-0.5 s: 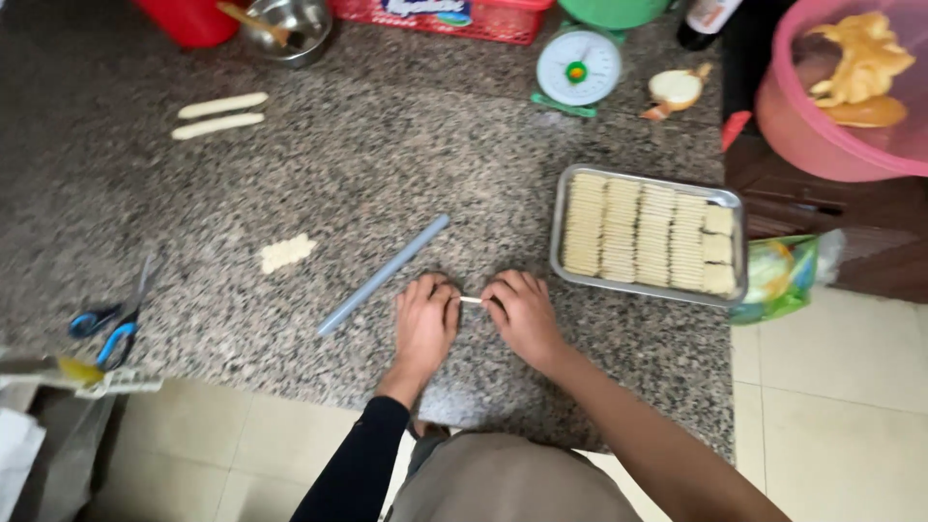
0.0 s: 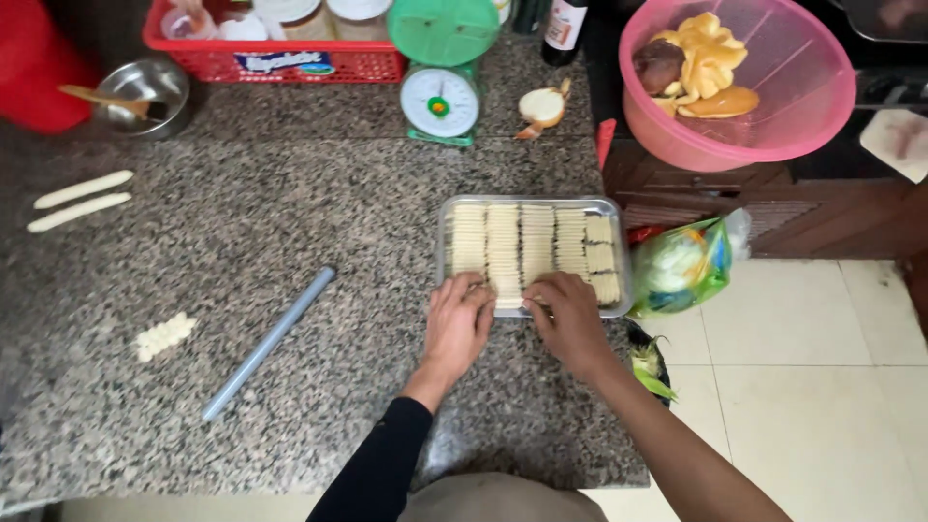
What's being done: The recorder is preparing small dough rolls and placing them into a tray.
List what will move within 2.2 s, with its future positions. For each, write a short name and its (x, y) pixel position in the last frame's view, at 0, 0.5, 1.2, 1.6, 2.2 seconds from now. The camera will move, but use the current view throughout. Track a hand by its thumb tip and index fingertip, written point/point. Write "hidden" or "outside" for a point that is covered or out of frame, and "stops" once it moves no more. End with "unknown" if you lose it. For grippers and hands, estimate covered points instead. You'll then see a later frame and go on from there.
small thin dough roll: (509, 303) (544, 226) (547, 221) hidden hidden
left hand: (489, 306)/(490, 297) (525, 235)/(527, 227) (527, 232)/(530, 221) (509, 248)/(513, 228) (310, 326)/(294, 294)
right hand: (526, 305)/(530, 300) (559, 232)/(561, 227) (561, 227)/(564, 221) (569, 239)/(568, 222) (332, 322)/(330, 295)

